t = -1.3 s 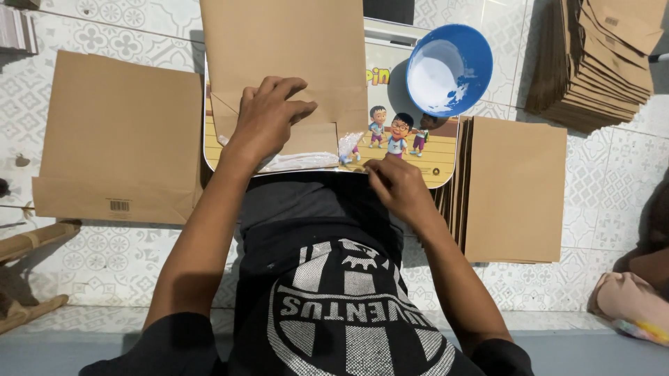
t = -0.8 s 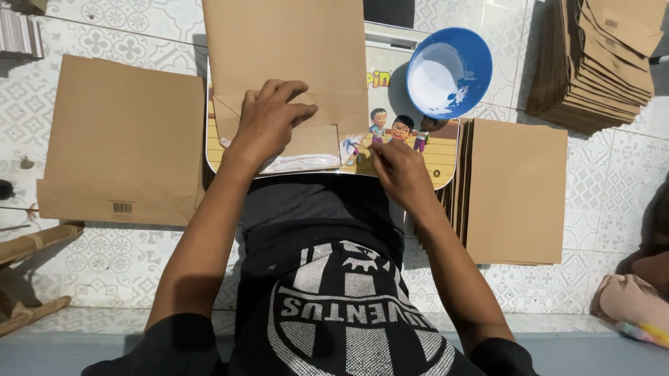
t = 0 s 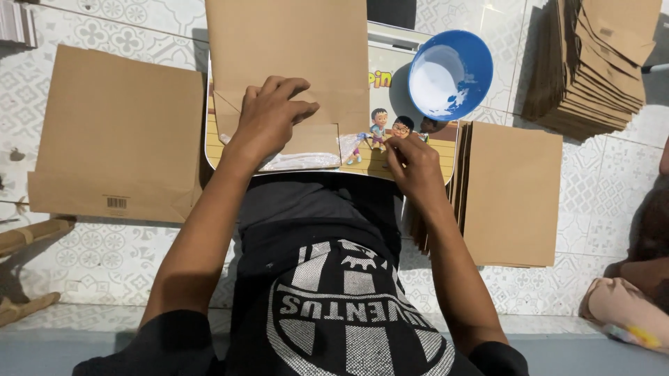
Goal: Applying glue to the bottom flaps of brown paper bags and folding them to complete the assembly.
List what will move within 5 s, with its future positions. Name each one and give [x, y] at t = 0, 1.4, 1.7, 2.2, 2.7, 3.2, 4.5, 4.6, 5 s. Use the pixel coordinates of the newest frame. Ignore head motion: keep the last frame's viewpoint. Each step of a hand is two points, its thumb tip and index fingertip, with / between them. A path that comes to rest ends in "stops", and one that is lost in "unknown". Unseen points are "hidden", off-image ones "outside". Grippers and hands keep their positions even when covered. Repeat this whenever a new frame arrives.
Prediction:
brown paper bag: [290, 68] [290, 66] [290, 65] [291, 67] [291, 67] [300, 62] [308, 62] [306, 57] [309, 49]
thin glue brush: [374, 139] [389, 133] [366, 152] [373, 145] [377, 138] [445, 92] [430, 106] stops
left hand: [299, 118]/[314, 116] [299, 119]/[313, 116] [298, 119]/[313, 117] [301, 120]/[314, 117] [299, 117]/[316, 114] [301, 118]/[324, 112] [255, 141]/[265, 93] [259, 135]/[262, 88] [261, 122]/[252, 65]
right hand: [390, 147]/[387, 144] [405, 145]/[401, 142] [380, 160]/[377, 156] [387, 155]/[383, 150] [392, 147]/[390, 144] [461, 108]/[457, 104] [362, 143]/[389, 115] [357, 127]/[387, 98] [280, 95]/[284, 62]

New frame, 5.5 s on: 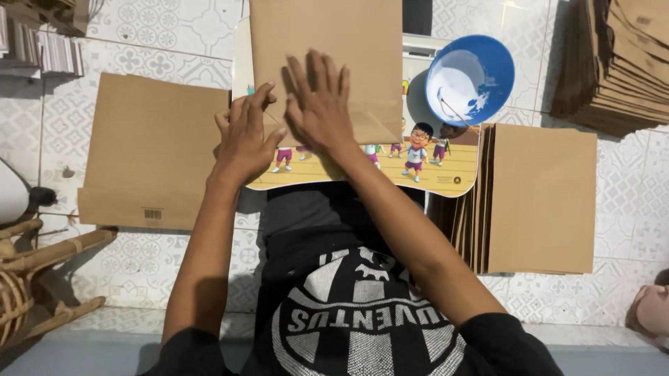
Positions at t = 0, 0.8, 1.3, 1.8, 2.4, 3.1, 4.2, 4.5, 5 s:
brown paper bag: [328, 63] [328, 61] [323, 50] [327, 55] [322, 53] [327, 56] [327, 50] [335, 54] [341, 56]
left hand: [280, 134]/[271, 83] [292, 123]/[302, 81] [392, 117]/[388, 63] [315, 105]/[304, 57] [366, 112]/[352, 66] [257, 104]/[261, 71] [325, 118]/[317, 114] [335, 105]/[325, 98] [333, 96]/[332, 88]
right hand: [288, 99]/[292, 56] [364, 87]/[374, 51] [358, 93]/[371, 51] [365, 89]/[372, 52] [359, 89]/[373, 50] [364, 87]/[376, 50] [359, 91]/[375, 55] [365, 90]/[376, 57] [337, 91]/[337, 57]

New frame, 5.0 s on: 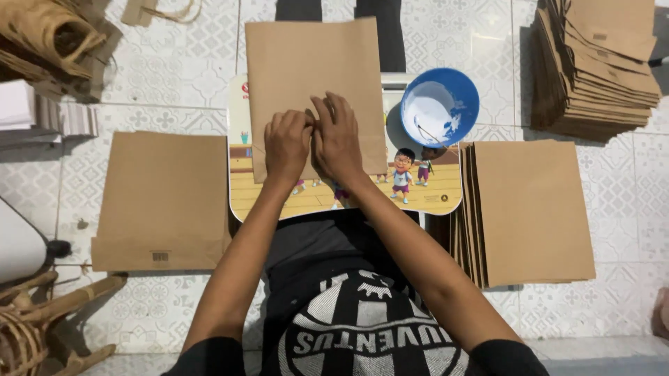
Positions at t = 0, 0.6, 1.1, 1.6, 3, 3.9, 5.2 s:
brown paper bag: [316, 96] [313, 116] [308, 122] [309, 126] [304, 129] [307, 123] [306, 123]
left hand: [313, 131]/[311, 124] [295, 127]/[294, 126] [275, 148]/[271, 136] [296, 126]/[300, 124] [314, 190]/[308, 164] [276, 186]/[258, 174] [300, 208]/[300, 205]
right hand: [315, 127]/[311, 97] [349, 127]/[345, 102] [348, 129]/[353, 108] [294, 118]/[295, 90] [341, 177]/[339, 158] [348, 179]/[363, 172] [355, 108]/[363, 107]

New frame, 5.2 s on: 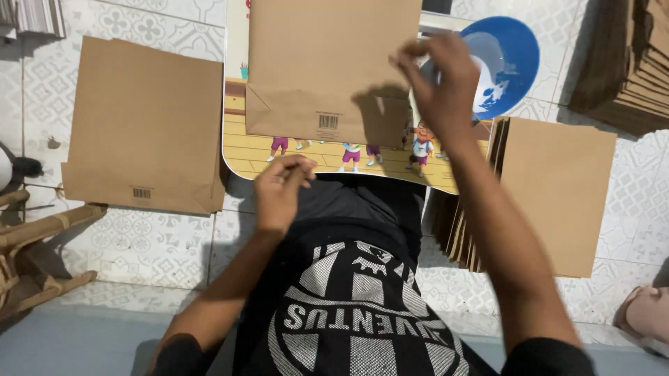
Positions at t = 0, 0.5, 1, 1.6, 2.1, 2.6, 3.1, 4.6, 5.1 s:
brown paper bag: [329, 65] [299, 61] [273, 58] [182, 145] [184, 167] [173, 117] stops
brown paper bag: [556, 196] [556, 196] [556, 196] [556, 196] [556, 196] [556, 196] [556, 196] [433, 13] [360, 51]
left hand: [306, 166]/[307, 163] [277, 160]/[311, 147] [220, 157]/[251, 140] [147, 227]/[140, 222] [142, 229]/[133, 233] [65, 190]/[45, 178] outside [406, 91]/[425, 94] [329, 146]/[332, 122]

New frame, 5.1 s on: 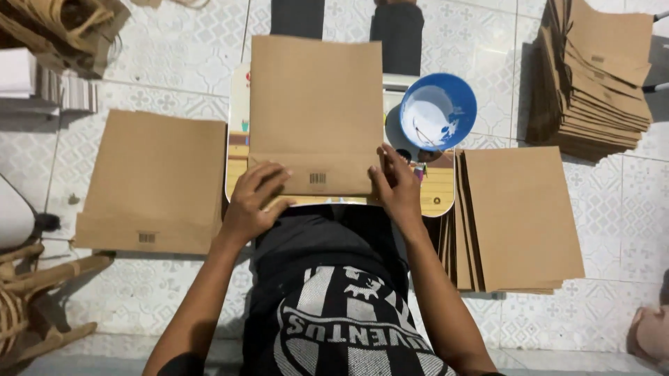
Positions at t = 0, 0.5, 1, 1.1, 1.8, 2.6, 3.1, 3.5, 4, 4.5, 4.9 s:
brown paper bag: [316, 117] [315, 113] [318, 126] [319, 127] [320, 131] [316, 139] [319, 136] [320, 128] [316, 137] [319, 133] [317, 131]
thin glue brush: [423, 136] [423, 136] [423, 136] [423, 136] [423, 136] [423, 136] [423, 136] [423, 136] [457, 145] stops
cartoon-printed lap table: [341, 139] [341, 139] [341, 139] [341, 139] [341, 139] [336, 150] [339, 154] [338, 150] [331, 162] stops
left hand: [290, 195]/[290, 175] [262, 178]/[264, 163] [272, 198]/[275, 173] [274, 202]/[277, 169] [299, 200]/[293, 163] [284, 182]/[270, 160] [281, 178]/[272, 158] [283, 174]/[274, 152] [283, 176]/[275, 154] [289, 177]/[287, 156] [290, 177]/[287, 156]
right hand: [371, 170]/[381, 147] [372, 175]/[372, 166] [359, 194]/[359, 171] [357, 197]/[359, 165] [437, 170]/[456, 168] [428, 168]/[435, 161] [440, 170]/[445, 164] [441, 170]/[447, 164] [459, 166]/[462, 162] [461, 173]/[459, 170] [456, 169]/[451, 169]

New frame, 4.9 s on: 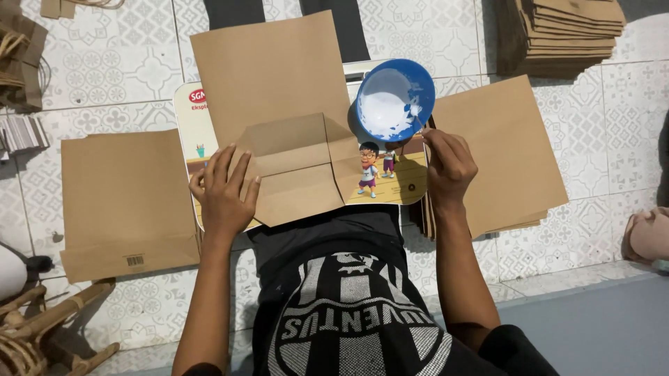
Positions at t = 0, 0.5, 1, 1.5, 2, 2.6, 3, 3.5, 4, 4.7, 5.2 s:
thin glue brush: [418, 119] [420, 122] [424, 130] [344, 145] [344, 147] [342, 143] [339, 138] [334, 131] [346, 140] [357, 151] [333, 131]
right hand: [429, 132]/[423, 133] [447, 123]/[447, 124] [462, 143]/[465, 147] [377, 154]/[382, 158] [375, 158]/[381, 162] [363, 157]/[369, 164] [356, 153]/[359, 159] [344, 145]/[348, 152] [361, 153]/[364, 160] [368, 159]/[370, 166] [344, 142]/[346, 150]

